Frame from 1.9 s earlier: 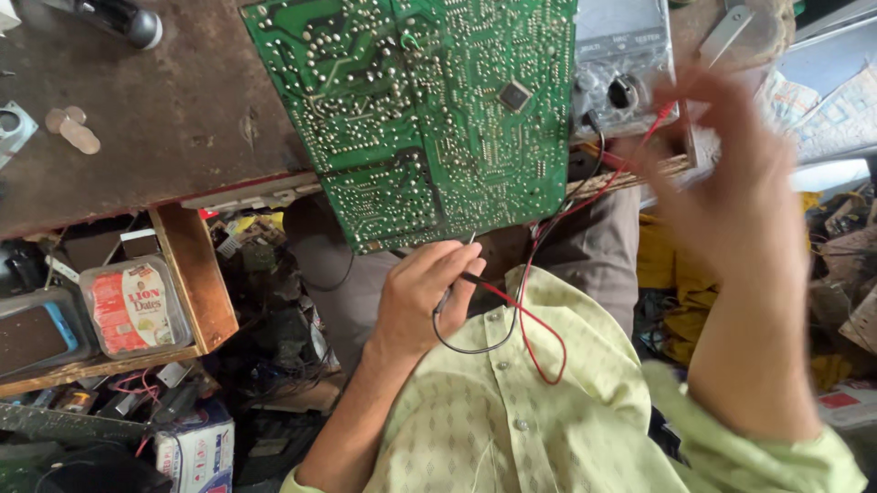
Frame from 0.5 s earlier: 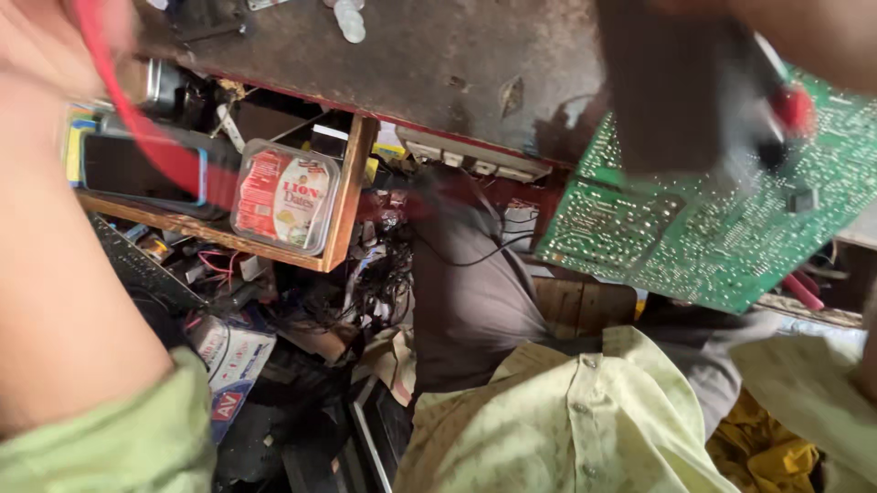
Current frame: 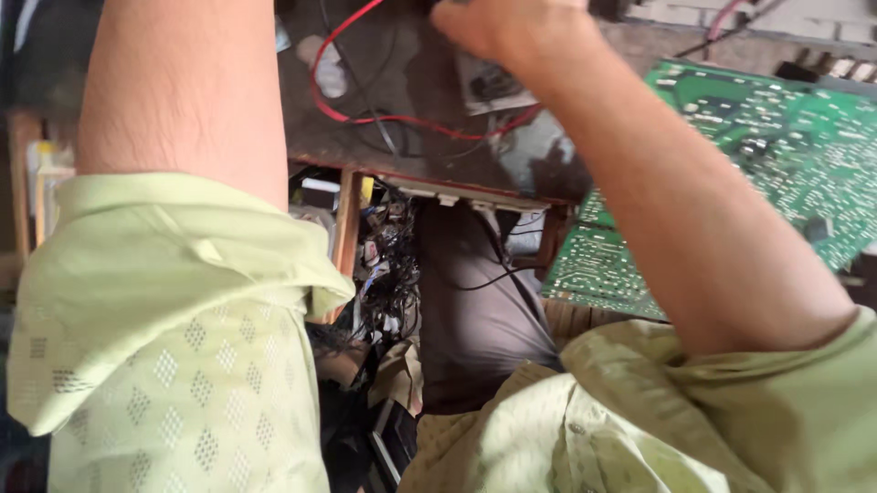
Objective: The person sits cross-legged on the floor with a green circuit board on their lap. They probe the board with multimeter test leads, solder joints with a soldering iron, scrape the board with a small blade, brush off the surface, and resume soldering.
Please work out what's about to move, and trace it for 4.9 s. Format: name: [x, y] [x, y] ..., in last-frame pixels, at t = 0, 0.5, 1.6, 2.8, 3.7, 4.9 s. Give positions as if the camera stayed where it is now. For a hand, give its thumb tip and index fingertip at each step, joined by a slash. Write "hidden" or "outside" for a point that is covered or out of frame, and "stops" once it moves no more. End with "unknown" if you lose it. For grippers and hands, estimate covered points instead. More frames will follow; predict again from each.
grey analog multimeter: [607, 80] [527, 52] stops
red and black test leads: [286, 173] [395, 121] [376, 123] stops

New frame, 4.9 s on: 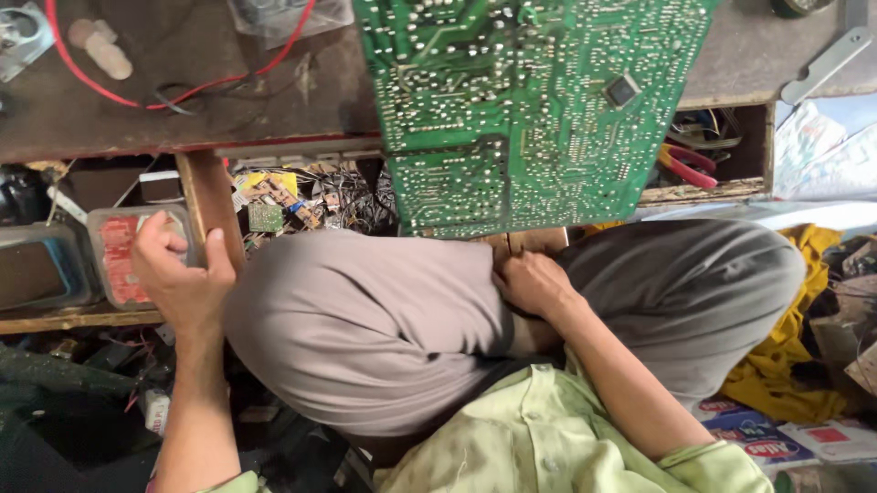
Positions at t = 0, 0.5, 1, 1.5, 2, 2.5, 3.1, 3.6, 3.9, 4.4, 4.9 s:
yellow soldering iron: hidden hidden hidden hidden [614, 247] [876, 263] outside outside [736, 228] [660, 202] [634, 187]
left hand: [216, 236]/[161, 220] [215, 247]/[153, 231] [215, 243]/[156, 224] [214, 243]/[166, 230] [137, 14]/[88, 13] unknown
right hand: [502, 274]/[507, 275] [525, 157]/[525, 137] [517, 113]/[513, 102] [509, 154]/[500, 152] [621, 247]/[598, 247] outside/[858, 226] outside outside [784, 312]/[781, 260] [674, 234]/[703, 207] [646, 219]/[669, 201]

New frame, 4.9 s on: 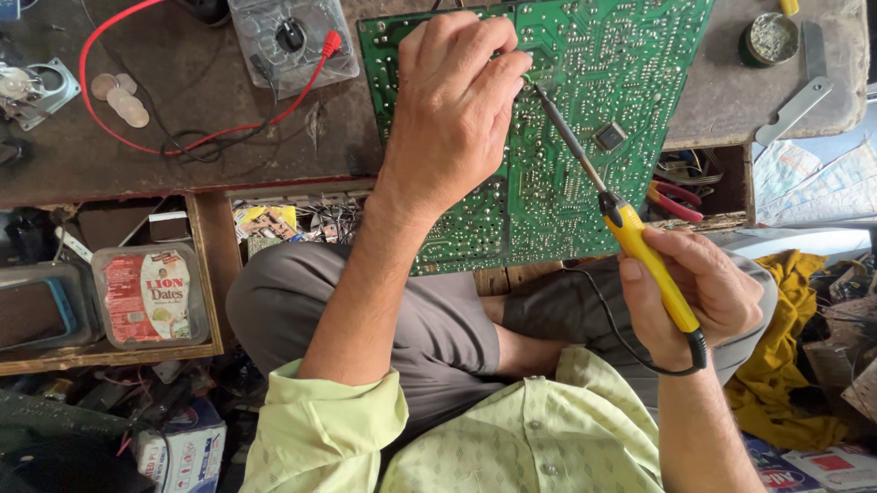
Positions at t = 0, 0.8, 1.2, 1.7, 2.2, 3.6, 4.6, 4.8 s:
yellow soldering iron: [623, 222] [616, 220] [615, 218] [651, 222] [644, 238] [637, 234] [636, 241] [634, 243]
left hand: [507, 88]/[522, 59] [508, 93]/[522, 69] [516, 81]/[521, 66] [505, 87]/[518, 65] [510, 86]/[511, 70] [517, 88]/[506, 78] [517, 73]/[510, 69] [523, 75]/[515, 67]
right hand: [636, 251]/[657, 234] [632, 251]/[652, 234] [630, 249]/[652, 232] [660, 261]/[686, 240] [653, 276]/[675, 257] [642, 265]/[667, 246] [641, 276]/[667, 256] [638, 277]/[665, 257]

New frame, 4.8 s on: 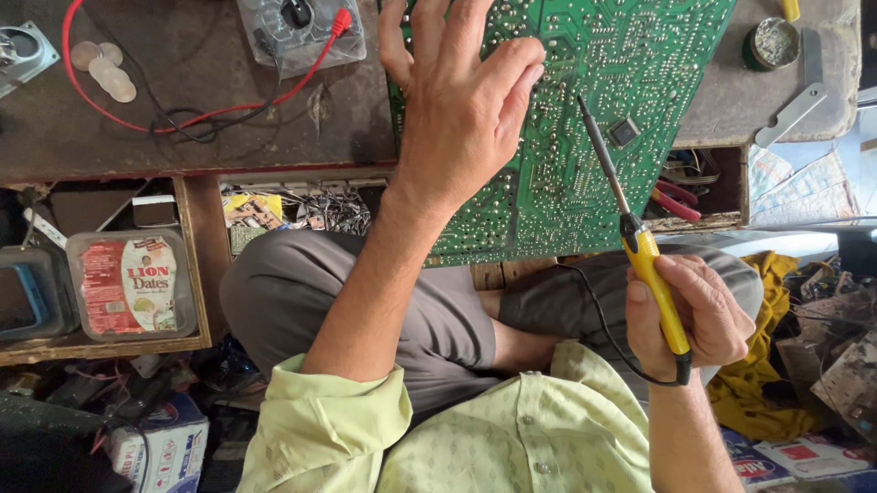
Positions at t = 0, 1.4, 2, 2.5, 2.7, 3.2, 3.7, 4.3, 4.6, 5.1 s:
yellow soldering iron: [637, 240] [641, 234] [640, 232] [632, 231] [627, 229] [620, 224] [615, 221] [616, 222] [630, 223] [630, 224]
right hand: [640, 273]/[667, 254] [646, 271]/[674, 250] [646, 271]/[672, 250] [639, 269]/[664, 248] [633, 265]/[658, 243] [629, 257]/[652, 235] [625, 254]/[649, 233] [624, 256]/[648, 237] [635, 262]/[663, 241] [634, 264]/[662, 244]

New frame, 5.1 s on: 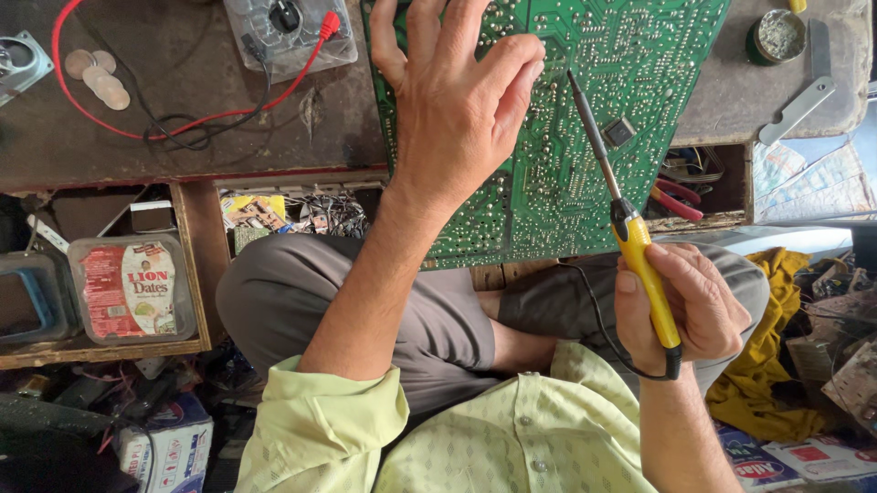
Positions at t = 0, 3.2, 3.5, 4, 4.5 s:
green circuit board: [532, 123] [529, 131] [521, 130] [516, 136] [515, 139]
left hand: [529, 66]/[530, 53] [351, 14]/[310, 3] [327, 14]/outside [311, 6]/outside [319, 4]/outside
right hand: [632, 266]/[661, 245] [523, 174]/[514, 161] [513, 191]/[506, 178] [563, 312]/[562, 285] [756, 159]/[781, 159]

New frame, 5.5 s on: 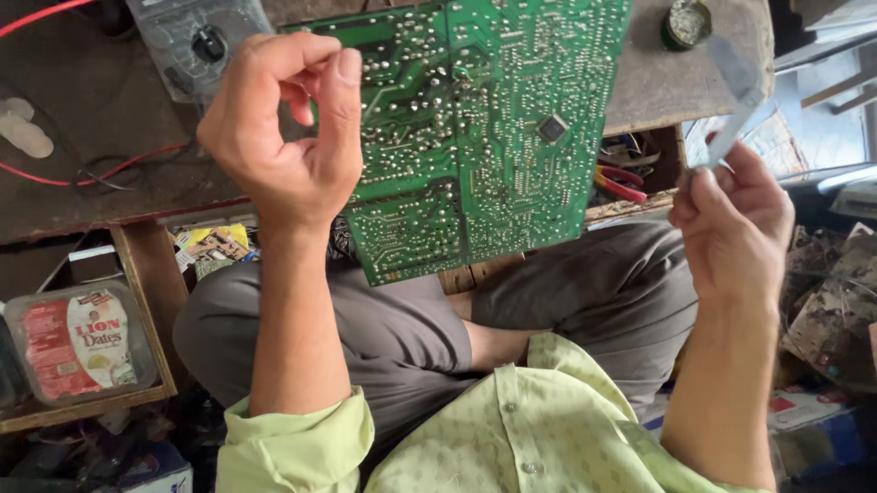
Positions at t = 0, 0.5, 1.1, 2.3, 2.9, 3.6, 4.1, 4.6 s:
green circuit board: [466, 130] [466, 130] [466, 130] [472, 141] [480, 147] stops
folding metal blade: [737, 112] [535, 193] [505, 242] [527, 147] [458, 112] [437, 126] [446, 126] [440, 130]
left hand: [371, 52]/[350, 51] [487, 201]/[491, 132] [506, 206]/[531, 154] [347, 106]/[336, 162] [359, 121]/[346, 173] stops
right hand: [698, 175]/[709, 141] [551, 274]/[533, 226] [521, 286]/[501, 239] [527, 169]/[532, 156] [452, 104]/[463, 71] [438, 114]/[447, 82] [447, 113]/[457, 76] [445, 125]/[454, 85]

